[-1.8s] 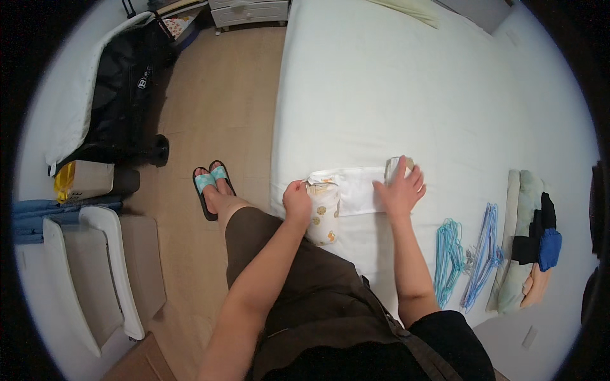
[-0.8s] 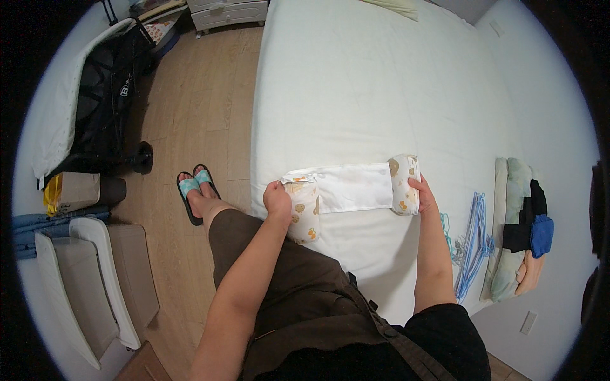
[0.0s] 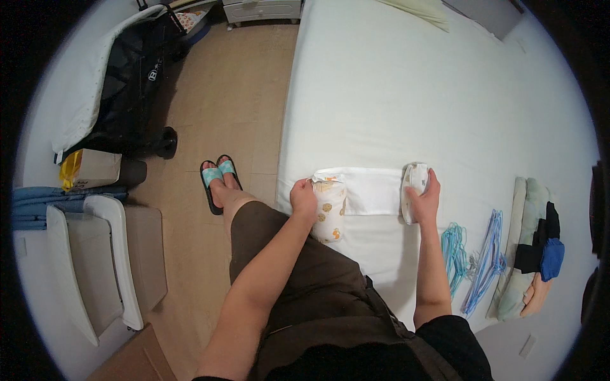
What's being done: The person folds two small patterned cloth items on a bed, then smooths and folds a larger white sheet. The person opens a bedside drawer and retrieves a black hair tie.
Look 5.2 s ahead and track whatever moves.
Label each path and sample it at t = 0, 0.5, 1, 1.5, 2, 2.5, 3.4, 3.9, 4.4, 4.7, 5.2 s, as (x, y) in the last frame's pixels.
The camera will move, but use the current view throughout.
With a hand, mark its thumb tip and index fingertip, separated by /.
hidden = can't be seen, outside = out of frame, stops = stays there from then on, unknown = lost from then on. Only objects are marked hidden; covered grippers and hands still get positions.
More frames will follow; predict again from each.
white baby pillow with two bear-print bolsters: (368, 193) (376, 190) (344, 199) (344, 202) (343, 202) (344, 203) (346, 206) (347, 201) (345, 204) (347, 202) (363, 196)
left hand: (308, 180)/(313, 180) (311, 180)/(315, 179) (322, 181)/(327, 177) (321, 178)/(326, 177) (328, 185)/(332, 182) (325, 195)/(327, 188) (334, 200)/(335, 197) (329, 186)/(325, 180) (328, 177)/(327, 182) (328, 180)/(326, 184) (316, 193)/(315, 184)
right hand: (410, 187)/(430, 167) (332, 176)/(331, 171) (336, 164)/(334, 161) (351, 177)/(345, 178) (340, 163)/(338, 162) (345, 186)/(341, 182) (340, 185)/(342, 182) (345, 183)/(341, 180) (338, 180)/(340, 180) (335, 177)/(336, 179) (326, 228)/(346, 208)

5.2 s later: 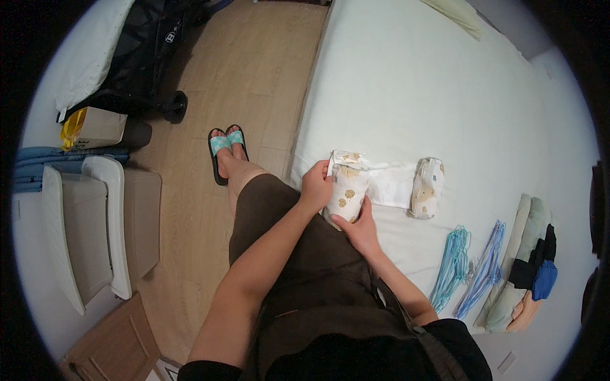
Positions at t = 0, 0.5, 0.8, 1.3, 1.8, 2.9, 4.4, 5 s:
left hand: (332, 175)/(332, 165) (345, 169)/(346, 169) (346, 180)/(350, 176) (349, 195)/(354, 197) (350, 185)/(347, 182) (352, 176)/(352, 175) (359, 157)/(366, 160) (349, 157)/(355, 162)
right hand: (340, 212)/(361, 195) (392, 190)/(375, 180) (386, 190)/(368, 186) (380, 192)/(366, 193) (387, 188)/(372, 187) (392, 186)/(373, 185) (350, 232)/(348, 217) (356, 205)/(346, 198)

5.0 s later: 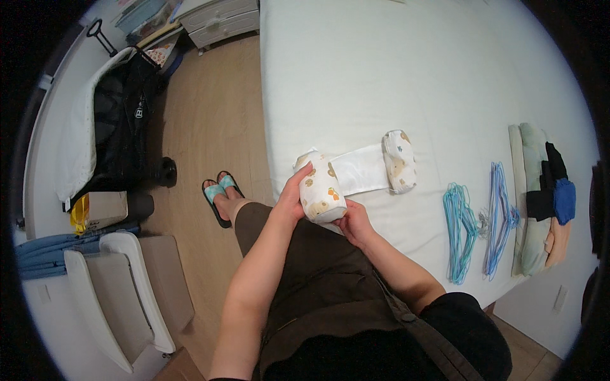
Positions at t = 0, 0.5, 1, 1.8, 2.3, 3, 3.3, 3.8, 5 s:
white baby pillow with two bear-print bolsters: (356, 171) (357, 171) (356, 172) (356, 171) (361, 172) (368, 168) stops
left hand: (311, 164)/(322, 165) (313, 170)/(323, 174) (318, 173)/(326, 175) (326, 168)/(317, 171) (331, 167)/(335, 174) (358, 191)/(345, 181) (365, 195)/(365, 187) (364, 199)/(365, 191) (336, 179)/(328, 181)
right hand: (337, 203)/(326, 200) (339, 198)/(330, 201) (342, 203)/(330, 206) (324, 217)/(341, 195) (367, 193)/(343, 190) (372, 205)/(358, 212) (375, 209)/(381, 196) (375, 197)/(375, 193) (347, 194)/(361, 176)

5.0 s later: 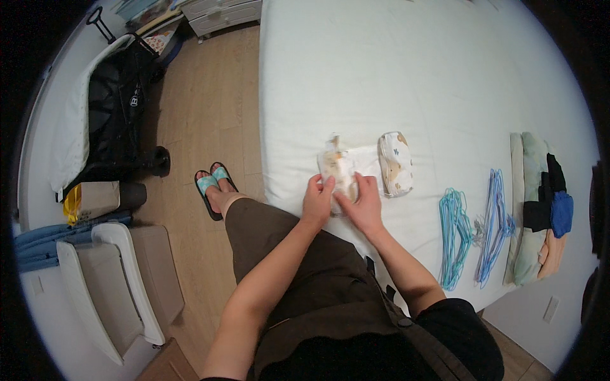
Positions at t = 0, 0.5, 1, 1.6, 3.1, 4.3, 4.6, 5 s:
white baby pillow with two bear-print bolsters: (362, 164) (350, 173) (344, 173) (342, 174) (353, 173) stops
left hand: (330, 178)/(323, 179) (313, 182)/(281, 170) (306, 188)/(272, 166) (272, 189)/(282, 172) (314, 179)/(294, 167) (320, 166)/(292, 160) (315, 163)/(292, 159) (325, 182)/(293, 150)
right hand: (340, 195)/(356, 176) (387, 169)/(411, 149) (383, 170)/(412, 149) (393, 167)/(407, 150) (395, 169)/(405, 160) (388, 171)/(404, 157) (340, 213)/(334, 205) (331, 218)/(326, 214)

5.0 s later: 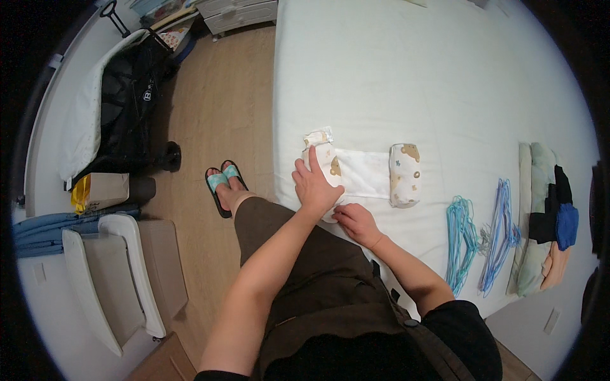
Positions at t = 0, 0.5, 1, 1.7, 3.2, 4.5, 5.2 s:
left hand: (336, 185)/(306, 151) (298, 180)/(288, 159) (295, 177)/(290, 158) (289, 181)/(288, 161) (321, 183)/(317, 177) (294, 180)/(302, 169) (306, 178)/(309, 175)
right hand: (341, 221)/(336, 216) (332, 221)/(326, 214) (324, 212)/(324, 207) (322, 191)/(323, 186) (331, 209)/(330, 208) (315, 196)/(312, 188) (317, 201)/(316, 197)

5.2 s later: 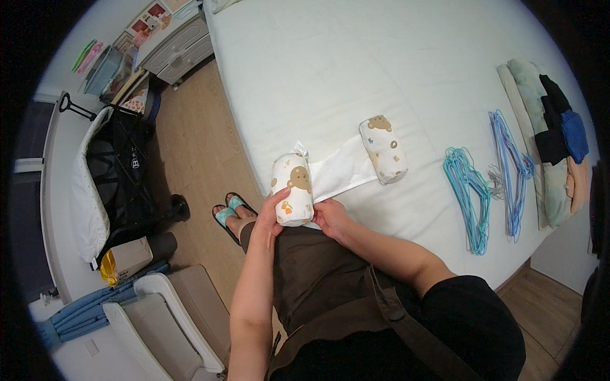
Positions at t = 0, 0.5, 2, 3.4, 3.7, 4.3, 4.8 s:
left hand: (288, 189)/(294, 185) (289, 192)/(293, 188) (288, 190)/(297, 189) (301, 195)/(299, 189) (303, 191)/(295, 186) (311, 177)/(279, 173) (297, 181)/(263, 176)
right hand: (311, 205)/(309, 201) (315, 201)/(304, 201) (316, 210)/(315, 205) (317, 200)/(320, 208) (322, 201)/(323, 206) (376, 150)/(393, 119) (372, 152)/(389, 121)

